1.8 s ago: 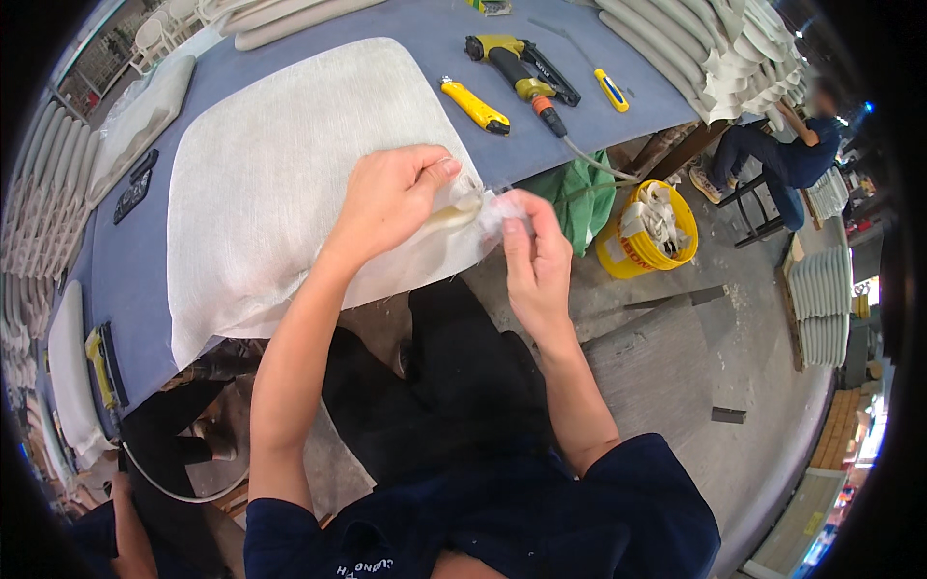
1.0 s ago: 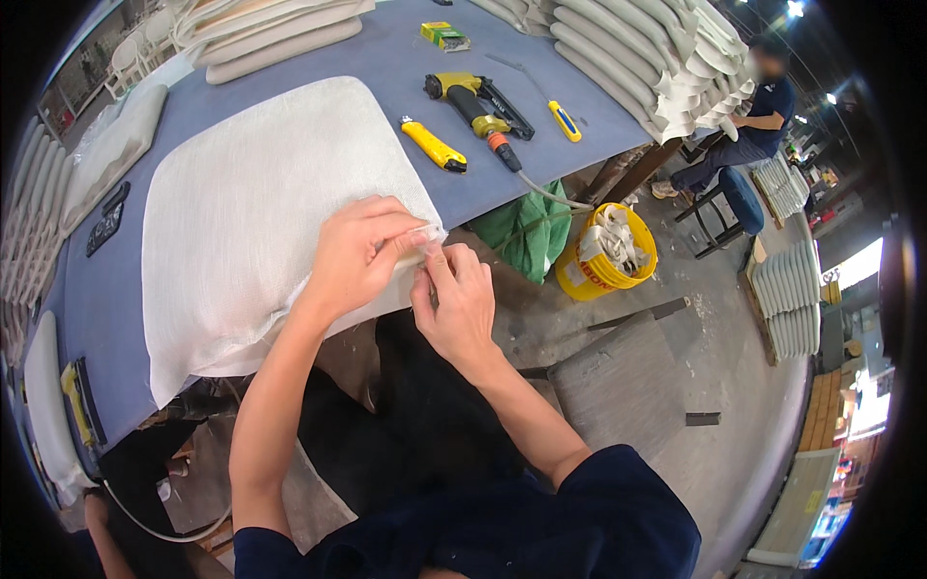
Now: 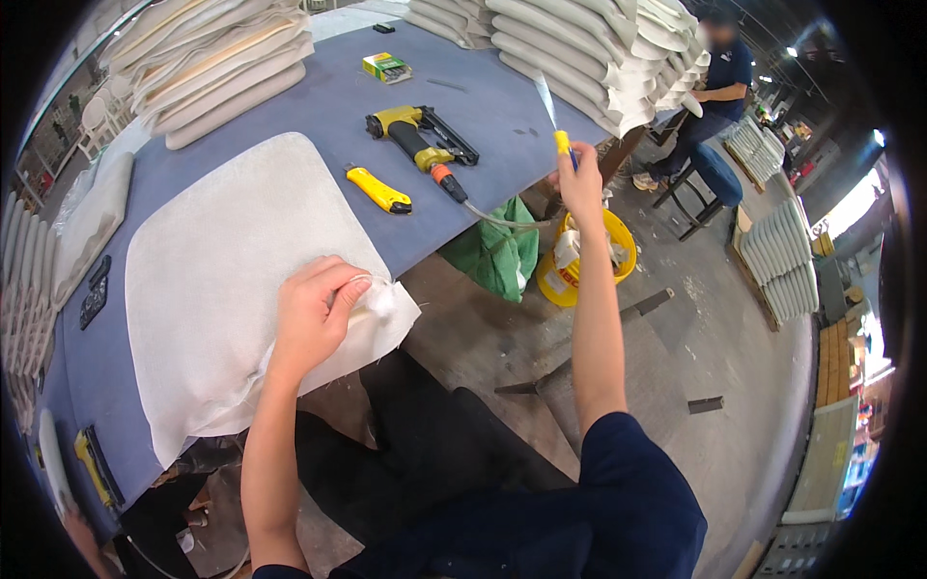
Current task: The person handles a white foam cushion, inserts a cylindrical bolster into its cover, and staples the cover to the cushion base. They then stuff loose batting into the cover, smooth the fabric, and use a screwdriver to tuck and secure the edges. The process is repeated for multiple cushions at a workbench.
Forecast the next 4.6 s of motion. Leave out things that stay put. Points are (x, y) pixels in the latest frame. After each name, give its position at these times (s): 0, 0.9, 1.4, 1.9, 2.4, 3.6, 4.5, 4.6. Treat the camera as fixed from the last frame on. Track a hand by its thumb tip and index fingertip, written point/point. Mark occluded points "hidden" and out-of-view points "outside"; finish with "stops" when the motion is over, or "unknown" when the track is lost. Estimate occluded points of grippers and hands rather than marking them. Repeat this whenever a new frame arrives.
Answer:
long yellow-and-blue screwdriver: (556, 129) (465, 396) (428, 389) (423, 412) (409, 403) (383, 395) (409, 399) (405, 396)
left hand: (368, 282)/(366, 282) (374, 272)/(369, 269) (372, 274)/(369, 273) (388, 317)/(387, 305) (395, 322)/(391, 308) (359, 266)/(382, 251) (363, 264)/(382, 253) (367, 266)/(385, 256)
right hand: (566, 155)/(575, 148) (455, 427)/(449, 421) (438, 416)/(418, 393) (417, 409)/(394, 371) (399, 376)/(380, 340) (380, 379)/(357, 373) (404, 390)/(388, 398) (399, 385)/(384, 394)

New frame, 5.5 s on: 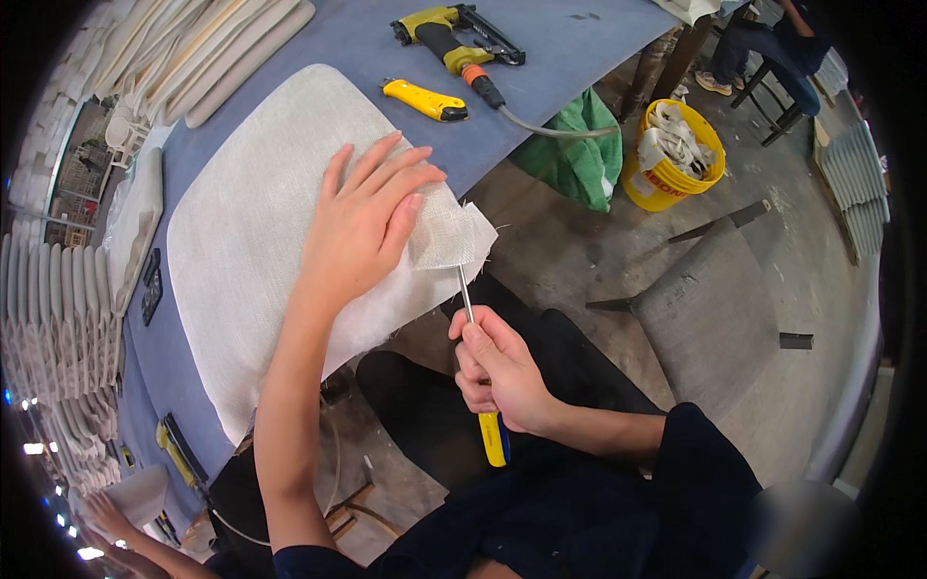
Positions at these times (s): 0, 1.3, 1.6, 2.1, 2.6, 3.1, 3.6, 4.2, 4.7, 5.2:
white fabric-covered cushion: (294, 236) (294, 236) (294, 236) (294, 236) (294, 236) (294, 236) (294, 236) (294, 236) (291, 247) (334, 213)
long yellow-and-blue screwdriver: (475, 340) (594, 275) (659, 196) (524, 73) (489, 371) (413, 368) (428, 373) (429, 381) (462, 275) (507, 297)
fluffy white batting tuft: (369, 321) (369, 321) (369, 321) (369, 321) (422, 385) (404, 416) (411, 398) (410, 416) (436, 273) (483, 285)
left hand: (408, 195)/(431, 177) (414, 244)/(448, 213) (410, 237)/(455, 211) (423, 235)/(465, 206) (352, 364)/(373, 336) (375, 405)/(390, 405) (391, 417)/(380, 383) (382, 436)/(369, 420) (245, 412)/(212, 409) (409, 409)/(325, 394)
right hand: (467, 327)/(454, 341) (577, 279)/(578, 308) (731, 177)/(696, 200) (578, 36)/(547, 80) (456, 375)/(437, 326) (405, 393)/(384, 355) (408, 408)/(401, 390) (410, 417)/(419, 418) (430, 282)/(419, 263) (484, 300)/(468, 287)

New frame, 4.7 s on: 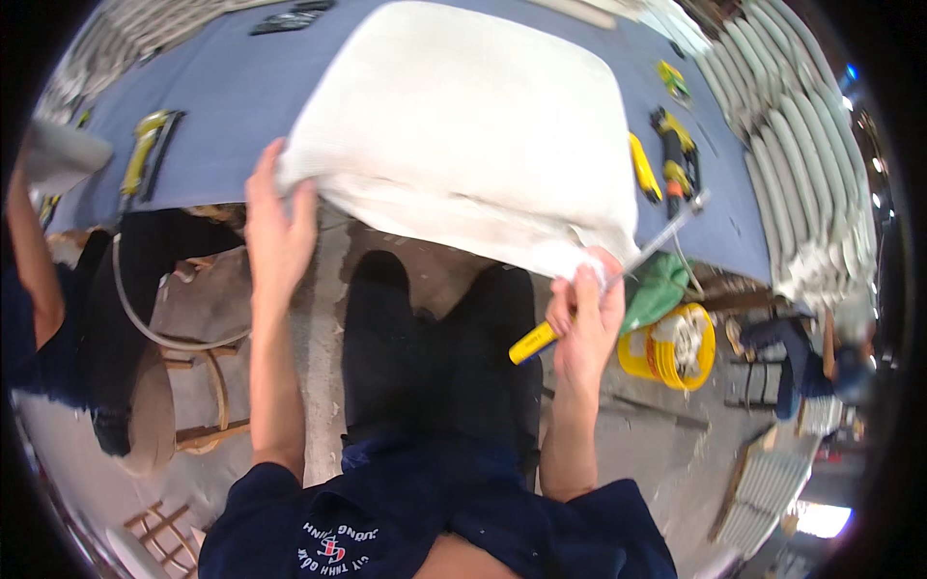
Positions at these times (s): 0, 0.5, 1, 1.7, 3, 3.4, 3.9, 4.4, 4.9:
white fabric-covered cushion: (471, 130) (518, 153) (517, 166) (520, 160) (514, 172) (507, 174) (501, 168) (496, 161) (496, 161)
long yellow-and-blue screwdriver: (608, 285) (597, 323) (563, 328) (448, 305) (492, 370) (487, 376) (508, 377) (500, 387) (496, 377)
fluffy white batting tuft: (582, 266) (577, 302) (524, 339) (432, 280) (445, 307) hidden hidden hidden hidden
left hand: (304, 181)/(277, 142) (457, 329)/(416, 250) (428, 304)/(427, 287) (427, 231)/(406, 252) (422, 278)/(422, 273) (439, 329)/(448, 300) (459, 339)/(469, 309) (429, 328)/(423, 275) (418, 320)/(416, 255)
right hand: (588, 268)/(587, 250) (581, 310)/(578, 293) (523, 346)/(527, 322) (447, 292)/(451, 273) (495, 392)/(484, 357) (484, 382)/(466, 348) (500, 372)/(479, 339) (495, 390)/(485, 339) (482, 349)/(466, 315)

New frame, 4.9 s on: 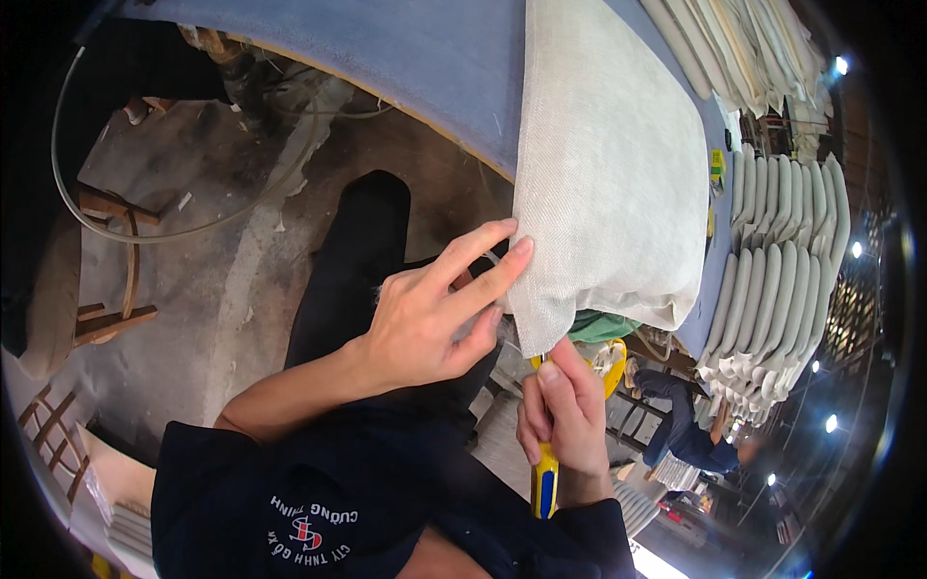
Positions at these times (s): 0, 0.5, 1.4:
long yellow-and-blue screwdriver: (545, 398) (542, 398) (531, 384)
left hand: (476, 309)/(524, 248) (457, 261)/(517, 214) (451, 270)/(525, 226)
right hand: (541, 368)/(522, 320) (542, 396)/(541, 340) (521, 382)/(516, 332)

